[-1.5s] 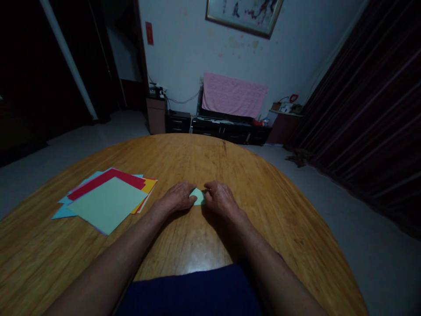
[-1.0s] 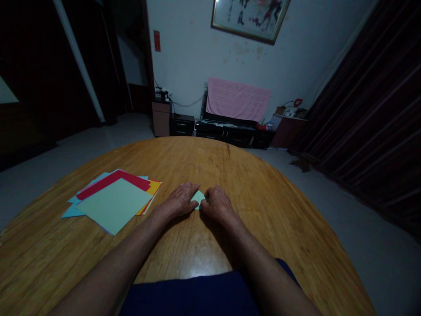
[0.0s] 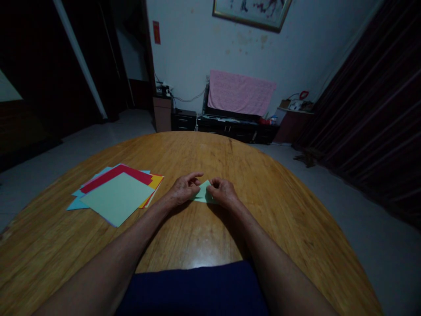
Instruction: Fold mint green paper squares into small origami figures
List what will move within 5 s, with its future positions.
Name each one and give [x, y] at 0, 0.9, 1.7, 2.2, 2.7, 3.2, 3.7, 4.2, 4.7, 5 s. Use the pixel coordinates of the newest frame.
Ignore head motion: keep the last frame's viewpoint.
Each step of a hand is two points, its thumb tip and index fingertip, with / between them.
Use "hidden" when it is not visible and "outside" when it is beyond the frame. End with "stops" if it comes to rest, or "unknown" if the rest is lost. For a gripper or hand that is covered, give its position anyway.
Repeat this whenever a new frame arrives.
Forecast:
left hand: [199, 189]/[204, 176] [198, 194]/[200, 198] [199, 198]/[202, 199] [203, 196]/[201, 199] [200, 193]/[199, 196] [200, 196]/[199, 197] [200, 191]/[199, 195] stops
right hand: [210, 188]/[208, 188] [214, 202]/[208, 197] [213, 197]/[208, 199] [212, 199]/[209, 199] [213, 195]/[212, 200] [211, 192]/[212, 198] stops

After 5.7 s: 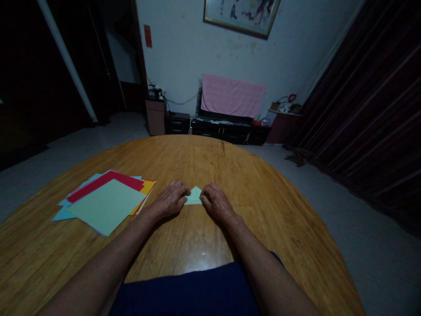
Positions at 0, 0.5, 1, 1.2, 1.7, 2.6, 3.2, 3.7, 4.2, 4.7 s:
left hand: [184, 197]/[188, 197] [180, 197]/[187, 197] [177, 197]/[185, 197] [182, 191]/[188, 190] [194, 195]/[194, 191] [185, 196]/[187, 191] [190, 190]/[193, 186] stops
right hand: [203, 196]/[202, 197] [201, 196]/[196, 197] [202, 198]/[195, 198] [201, 198]/[195, 198] [202, 198]/[195, 198] [201, 198]/[195, 198] [198, 190]/[192, 190] [198, 189]/[193, 187] [197, 190]/[190, 182] [202, 191]/[195, 183]

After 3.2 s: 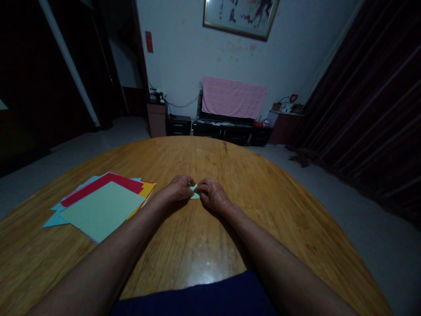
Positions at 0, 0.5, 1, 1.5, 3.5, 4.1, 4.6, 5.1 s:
folded mint green paper: [195, 192] [194, 192] [194, 192] [196, 192] [193, 196] [197, 177] [196, 180] [199, 187]
left hand: [192, 192]/[195, 188] [191, 192]/[195, 189] [192, 192]/[194, 188] [190, 193]/[194, 188] [193, 186]/[197, 179] [191, 172]/[191, 166] [185, 169]/[187, 167] [193, 193]/[195, 192]
right hand: [201, 192]/[193, 193] [200, 191]/[195, 189] [199, 192]/[192, 184] [205, 193]/[197, 185] [202, 197]/[202, 192] [202, 176]/[204, 172] [204, 182]/[203, 183] [207, 192]/[203, 190]

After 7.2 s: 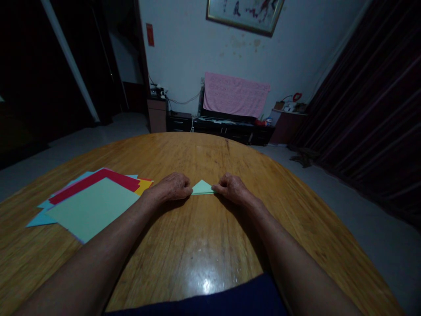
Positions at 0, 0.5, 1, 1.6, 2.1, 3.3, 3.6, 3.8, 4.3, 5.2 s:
right hand: [215, 187]/[220, 194] [220, 190]/[220, 193] [221, 190]/[221, 194] [223, 190]/[225, 195] [222, 190]/[223, 194] [216, 188]/[213, 193] [216, 191]/[213, 193] [213, 188]/[213, 192] [206, 189]/[212, 188] [221, 187]/[222, 188]

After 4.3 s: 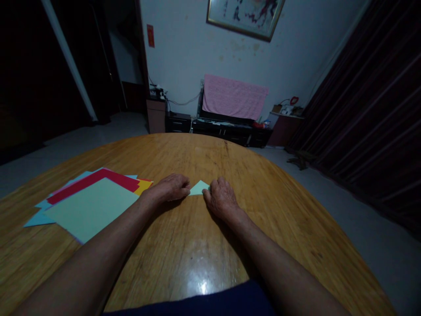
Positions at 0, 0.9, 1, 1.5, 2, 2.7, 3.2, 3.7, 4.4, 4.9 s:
left hand: [188, 191]/[186, 194] [187, 192]/[185, 194] [187, 192]/[185, 194] [187, 191]/[185, 194] [188, 190]/[186, 194] [187, 191]/[185, 194] [199, 191]/[195, 192] [188, 191]/[185, 187] [182, 193]/[190, 193] [182, 194]/[192, 191]
right hand: [205, 190]/[211, 189] [220, 188]/[221, 189] [223, 187]/[222, 189] [206, 188]/[204, 190] [199, 191]/[204, 190] [210, 189]/[208, 188] [206, 190]/[207, 188] [206, 190]/[207, 188] [206, 192]/[205, 181] [207, 193]/[205, 176]

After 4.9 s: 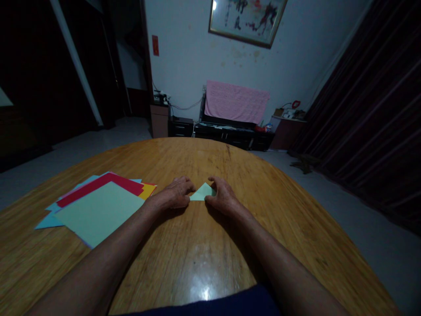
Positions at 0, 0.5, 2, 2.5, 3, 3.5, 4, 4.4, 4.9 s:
folded mint green paper: [203, 193] [207, 180] [207, 192] [206, 196] stops
left hand: [185, 198]/[195, 196] [190, 179]/[192, 183] [205, 187]/[204, 187] [199, 183]/[200, 188] [200, 184]/[200, 191] [201, 184]/[198, 184] [202, 184]/[199, 185] stops
right hand: [210, 197]/[208, 180] [213, 187]/[206, 182] [207, 178]/[206, 183] [204, 182]/[203, 188] [203, 182]/[203, 189] [203, 184]/[202, 191] [202, 182]/[203, 189] stops

